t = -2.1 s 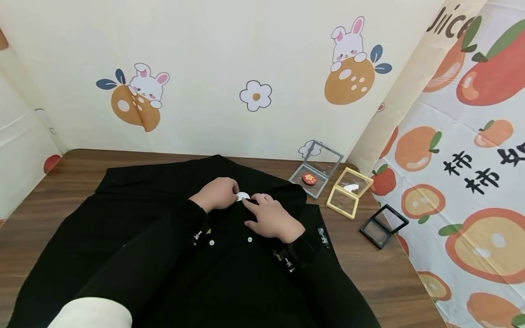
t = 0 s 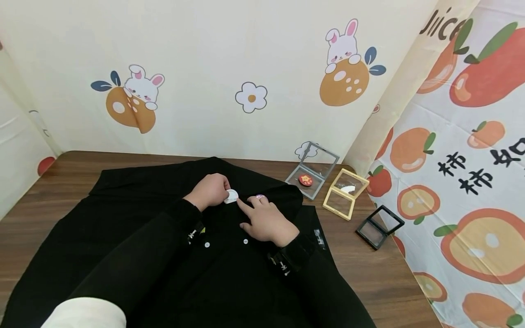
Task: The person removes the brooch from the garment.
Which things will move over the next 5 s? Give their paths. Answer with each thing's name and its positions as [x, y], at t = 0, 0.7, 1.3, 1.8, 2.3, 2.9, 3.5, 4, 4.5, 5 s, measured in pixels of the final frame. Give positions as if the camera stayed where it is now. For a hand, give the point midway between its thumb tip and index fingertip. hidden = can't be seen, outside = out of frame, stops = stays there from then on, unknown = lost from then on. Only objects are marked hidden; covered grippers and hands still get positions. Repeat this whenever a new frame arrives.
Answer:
round orange pin badge with white back: [231, 196] [234, 189] [239, 185] [243, 188] [245, 193] [247, 197] [246, 196] [244, 197] [246, 204] [249, 219]
left hand: [225, 195] [228, 187] [231, 187] [235, 191] [238, 199] [239, 204] [238, 202] [237, 199] [242, 208] [246, 222]
right hand: [237, 213] [237, 214] [243, 192] [247, 191] [247, 195] [248, 200] [246, 197] [244, 202] [247, 205] [249, 220]

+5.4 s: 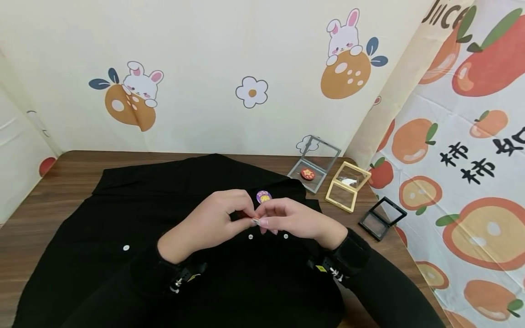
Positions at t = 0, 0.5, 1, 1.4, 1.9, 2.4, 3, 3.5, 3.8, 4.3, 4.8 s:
round orange pin badge with white back: [256, 220] [270, 216] [306, 198] [333, 183] [340, 183] [339, 188] [338, 191] [338, 192] [339, 193] stops
left hand: [254, 224] [254, 221] [240, 220] [238, 215] [233, 220] [232, 220] unknown
right hand: [257, 224] [268, 221] [303, 202] [336, 185] [345, 185] [345, 188] [342, 194] [342, 194] [330, 190] [289, 200] [275, 210]

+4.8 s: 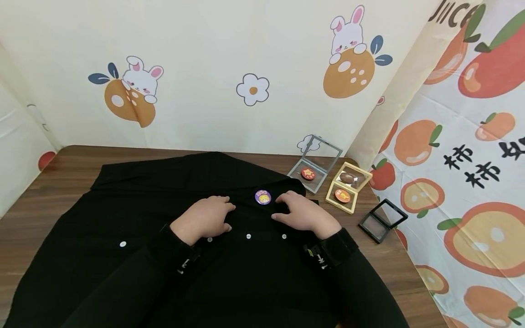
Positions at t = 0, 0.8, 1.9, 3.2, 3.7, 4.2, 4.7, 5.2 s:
left hand: [231, 218] [247, 207] [248, 203] [247, 204] [254, 200] [258, 196] stops
right hand: [275, 210] [268, 204] [264, 198] [265, 197] [265, 191] stops

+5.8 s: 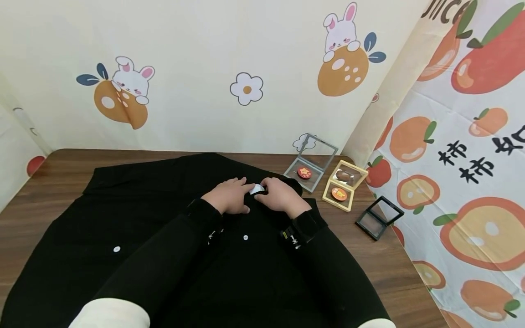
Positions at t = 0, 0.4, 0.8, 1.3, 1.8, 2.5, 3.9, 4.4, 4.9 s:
right hand: [257, 192] [256, 202] stops

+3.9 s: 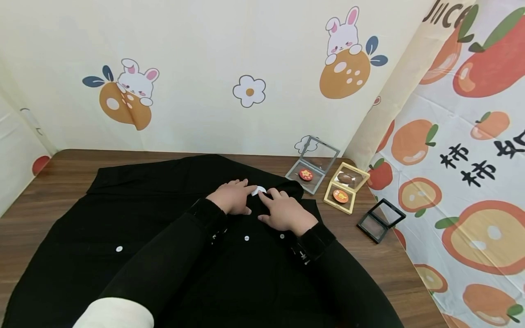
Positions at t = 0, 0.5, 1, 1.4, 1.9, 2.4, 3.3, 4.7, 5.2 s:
round purple pin badge with white back: [259, 190] [259, 190] [259, 190] [258, 190] [259, 190] [259, 189] [254, 190] [247, 190] [245, 186]

